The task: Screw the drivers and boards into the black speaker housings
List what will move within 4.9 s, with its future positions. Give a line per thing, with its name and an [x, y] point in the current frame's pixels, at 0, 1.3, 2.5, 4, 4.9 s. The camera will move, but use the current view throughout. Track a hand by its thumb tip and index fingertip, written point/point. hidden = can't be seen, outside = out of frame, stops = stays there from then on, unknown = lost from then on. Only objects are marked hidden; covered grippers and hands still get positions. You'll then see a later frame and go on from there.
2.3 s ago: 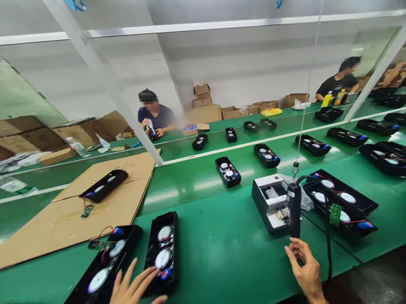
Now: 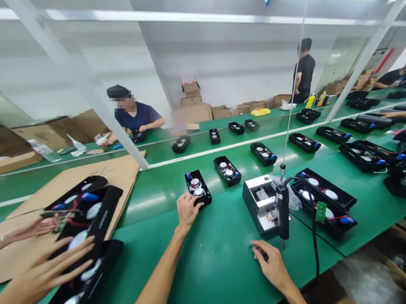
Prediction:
black speaker housing: [88, 230] [155, 274] [225, 271] [231, 274] [230, 256]
left hand: [202, 207]/[198, 201] [174, 291]/[173, 281] [202, 284]/[204, 291] outside/[227, 295] [226, 286]/[221, 282]
right hand: [255, 247]/[249, 244] [236, 284]/[236, 255] outside [235, 295]/[234, 298] [230, 280]/[220, 271]

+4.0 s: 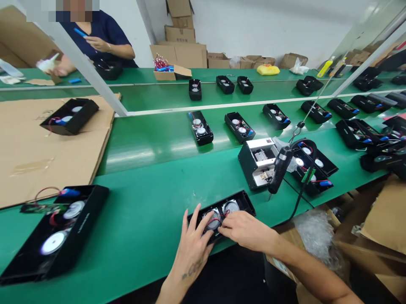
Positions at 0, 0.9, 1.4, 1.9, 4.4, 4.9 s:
black electric screwdriver: [280, 170] [280, 170] [280, 170] [280, 170] [256, 214] [256, 210]
black speaker housing: [221, 217] [221, 204] [222, 205] [222, 205] [225, 209] [224, 209]
left hand: [207, 238]/[214, 230] [215, 225]/[211, 222] [215, 226]/[209, 223] [215, 227]/[209, 223] [221, 226]/[223, 223] [224, 227]/[224, 223]
right hand: [224, 231]/[222, 233] [220, 221]/[210, 215] [216, 222]/[210, 215] [215, 223]/[211, 217] [222, 220]/[230, 206] unknown

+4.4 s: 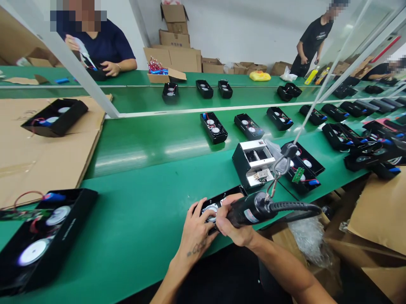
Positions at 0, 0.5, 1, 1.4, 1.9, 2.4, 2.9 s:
black electric screwdriver: [249, 211] [248, 208] [248, 205] [246, 209] [240, 223] [291, 200] [281, 162]
black speaker housing: [219, 209] [218, 209] [219, 210] [219, 210] [220, 210] [215, 213] [211, 214]
left hand: [215, 227]/[217, 225] [218, 228]/[218, 224] [218, 228]/[218, 224] [218, 227]/[218, 224] [215, 224]/[222, 217] [207, 228]/[208, 230] [216, 230]/[214, 222]

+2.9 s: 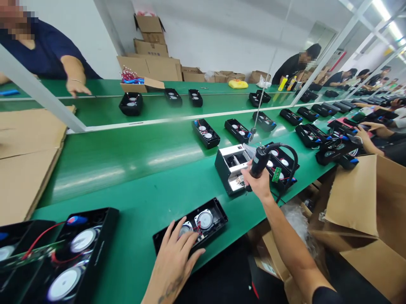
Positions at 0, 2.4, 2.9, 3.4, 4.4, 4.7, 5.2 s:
black electric screwdriver: [258, 166] [263, 191] [250, 175] stops
black speaker housing: [192, 228] [187, 240] [170, 184] [155, 139] stops
black speaker housing: [76, 258] [76, 258] [76, 258] [76, 258] [180, 237] [190, 227] [186, 224]
left hand: [200, 244]/[199, 235] [151, 256]/[171, 247] [168, 203]/[172, 203] [139, 208]/[144, 200] [174, 258]/[179, 248] [176, 253]/[176, 250] [169, 241]/[175, 237]
right hand: [241, 170]/[249, 167] [242, 190]/[247, 185] [241, 202]/[247, 195] [231, 211]/[233, 203] [215, 237]/[206, 205] [218, 234]/[211, 227] [197, 234]/[194, 237]

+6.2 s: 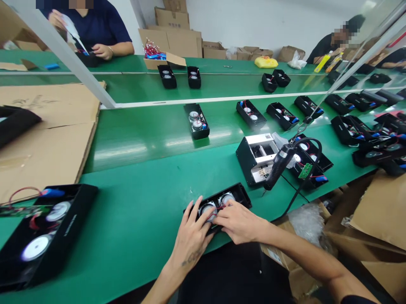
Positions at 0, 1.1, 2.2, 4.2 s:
black electric screwdriver: [279, 165] [279, 165] [290, 163] [326, 184]
black speaker housing: [218, 209] [227, 212] [225, 206] [222, 205]
left hand: [214, 227]/[216, 218] [211, 221]/[210, 220] stops
right hand: [222, 226]/[216, 225] [235, 198]/[230, 189] [269, 165]/[276, 160] [280, 176]/[291, 167]

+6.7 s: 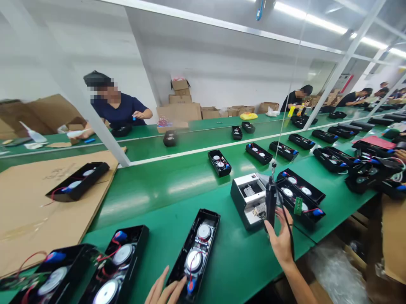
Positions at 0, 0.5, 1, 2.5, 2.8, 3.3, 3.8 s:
black speaker housing: [198, 252] [194, 180] [196, 177] stops
black speaker housing: [117, 269] [117, 269] [115, 279] [220, 265] [224, 265] [224, 264] [224, 261]
left hand: [173, 295]/[188, 279] [197, 193]/[194, 192] outside/[115, 285] [211, 296]/[207, 279] [211, 294]/[216, 282] [214, 297]/[216, 290] [217, 288]/[220, 277]
right hand: [266, 220]/[278, 209] [263, 248]/[261, 243] unknown

